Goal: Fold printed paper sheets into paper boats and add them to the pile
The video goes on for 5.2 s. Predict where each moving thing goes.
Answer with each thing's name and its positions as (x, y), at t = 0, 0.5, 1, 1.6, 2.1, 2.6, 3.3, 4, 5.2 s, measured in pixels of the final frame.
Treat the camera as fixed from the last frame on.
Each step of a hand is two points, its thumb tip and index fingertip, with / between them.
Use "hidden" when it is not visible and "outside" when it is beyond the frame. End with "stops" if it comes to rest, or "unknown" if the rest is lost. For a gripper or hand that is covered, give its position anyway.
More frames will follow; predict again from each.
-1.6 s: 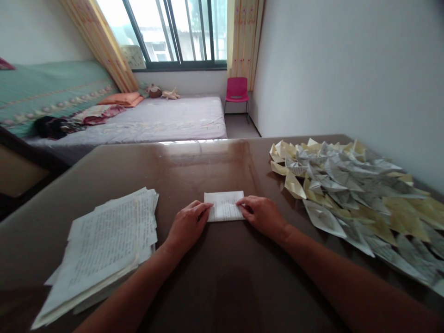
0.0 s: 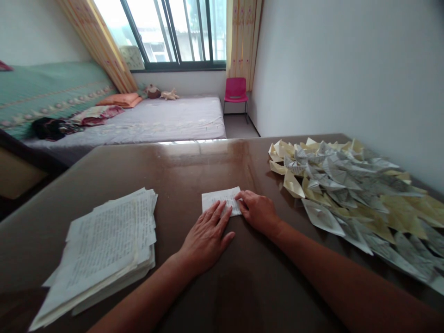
left hand: (233, 235)/(233, 209) (233, 236)/(236, 212) (224, 236)/(224, 215) (211, 222)/(209, 225) (207, 220)/(212, 214) (207, 219)/(215, 210) (207, 227)/(215, 223) (202, 231)/(209, 227) (228, 240)/(225, 214)
right hand: (241, 202)/(237, 200) (239, 209)/(232, 205) (249, 223)/(244, 221) (242, 197)/(236, 186) (240, 191)/(240, 192) (234, 192)/(234, 191) (230, 205)/(231, 207) (224, 197)/(223, 190) (222, 213)/(212, 206)

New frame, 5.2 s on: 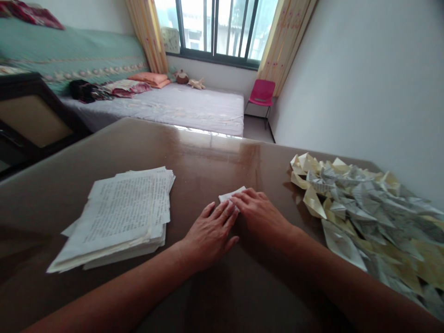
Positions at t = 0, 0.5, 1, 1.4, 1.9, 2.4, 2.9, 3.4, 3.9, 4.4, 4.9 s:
folded white printed paper sheet: (232, 197) (235, 202) (236, 202) (238, 201) (246, 205) (251, 217) (234, 202) stops
left hand: (239, 239)/(240, 213) (233, 231)/(228, 214) (228, 218)/(220, 211) (227, 215)/(229, 211) (238, 234)/(237, 224) (232, 224)/(244, 219) (231, 219)/(231, 217) (224, 224)/(229, 223) (225, 223)/(227, 222) (226, 225)/(234, 219) (227, 227)/(236, 219)
right hand: (238, 211)/(229, 202) (261, 216)/(249, 203) (247, 202)/(243, 187) (253, 201)/(253, 203) (256, 192)/(253, 194) (250, 204)/(244, 191) (242, 235)/(237, 217) (244, 216)/(250, 222) (243, 214)/(252, 219) (243, 213)/(249, 218) (244, 213)/(249, 217)

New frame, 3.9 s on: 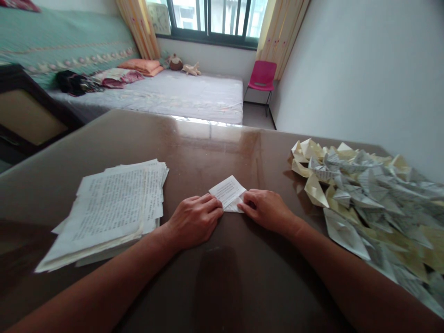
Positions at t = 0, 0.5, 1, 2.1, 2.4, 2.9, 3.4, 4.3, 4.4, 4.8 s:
folded white printed paper sheet: (228, 195) (227, 195) (227, 194) (227, 193) (226, 192) (230, 207) stops
left hand: (220, 216)/(223, 215) (221, 218)/(230, 212) (223, 220)/(232, 212) (223, 217)/(229, 212) (220, 210)/(227, 205) (229, 228)/(233, 226) (232, 225)/(238, 217) (225, 216)/(227, 199) stops
right hand: (240, 206)/(250, 210) (240, 205)/(247, 209) (241, 205)/(246, 209) (236, 213)/(233, 212) (236, 207)/(236, 207) (240, 198)/(236, 203) (248, 215)/(237, 214) (238, 216)/(244, 215) (238, 216)/(244, 216) (240, 212)/(242, 211)

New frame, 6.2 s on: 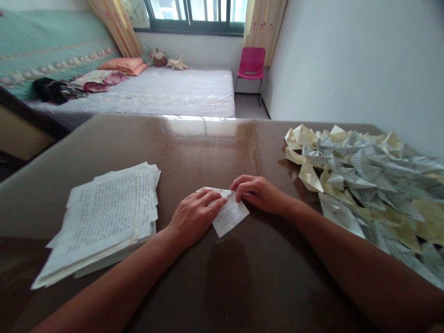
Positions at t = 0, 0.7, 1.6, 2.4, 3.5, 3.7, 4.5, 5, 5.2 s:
folded white printed paper sheet: (225, 209) (225, 207) (251, 235) (215, 192) stops
left hand: (221, 208)/(228, 201) (214, 199)/(216, 198) (237, 245)/(237, 248) (204, 207)/(215, 209) (199, 212)/(212, 211) (200, 211)/(211, 211) (208, 213)/(221, 205) stops
right hand: (241, 196)/(240, 205) (238, 197)/(234, 188) (246, 172)/(240, 171) (232, 210)/(227, 213) (230, 194)/(229, 194) (230, 195)/(229, 194) (230, 194)/(230, 195) (230, 194)/(228, 195) (229, 210)/(223, 206)

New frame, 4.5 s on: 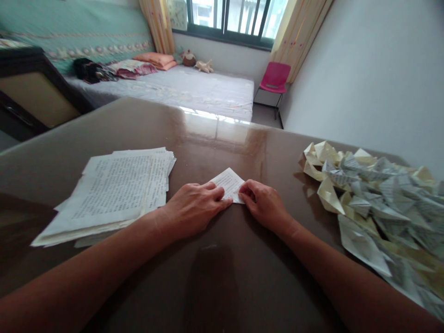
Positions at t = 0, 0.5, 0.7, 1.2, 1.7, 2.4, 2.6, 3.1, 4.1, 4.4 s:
folded white printed paper sheet: (228, 187) (227, 186) (229, 186) (230, 186) (230, 191) (233, 199) (234, 196) (235, 195) stops
left hand: (219, 209)/(232, 203) (220, 209)/(231, 203) (221, 209)/(230, 204) (217, 202)/(227, 196) (220, 204)/(228, 204) (229, 231)/(237, 211) (231, 221)/(241, 212) (234, 215)/(236, 216) (232, 201)/(226, 204) (232, 200)/(224, 200)
right hand: (243, 195)/(242, 196) (243, 195)/(241, 195) (241, 211)/(234, 205) (247, 208)/(239, 204) (250, 193)/(242, 191) (247, 197)/(237, 194) (247, 197)/(236, 194) (245, 207)/(241, 205) (242, 210)/(245, 207) (243, 209)/(240, 204)

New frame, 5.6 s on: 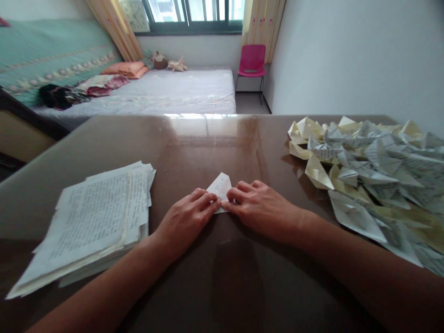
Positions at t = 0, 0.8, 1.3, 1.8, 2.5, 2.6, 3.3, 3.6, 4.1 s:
folded white printed paper sheet: (220, 192) (222, 197) (231, 224) (221, 198) (219, 197) (219, 200) (221, 200) stops
left hand: (215, 212)/(222, 206) (219, 217)/(224, 211) (215, 213)/(223, 222) (229, 221)/(222, 196) (216, 216)/(218, 199) (210, 214)/(215, 201) (223, 223)/(219, 199) (217, 218)/(217, 201) (217, 217)/(217, 202)
right hand: (233, 214)/(224, 208) (235, 198)/(229, 196) (227, 203)/(223, 194) (234, 190)/(232, 179) (233, 201)/(223, 195) (233, 210)/(220, 197) (235, 201)/(226, 194) (236, 201)/(226, 196) (233, 205)/(227, 197)

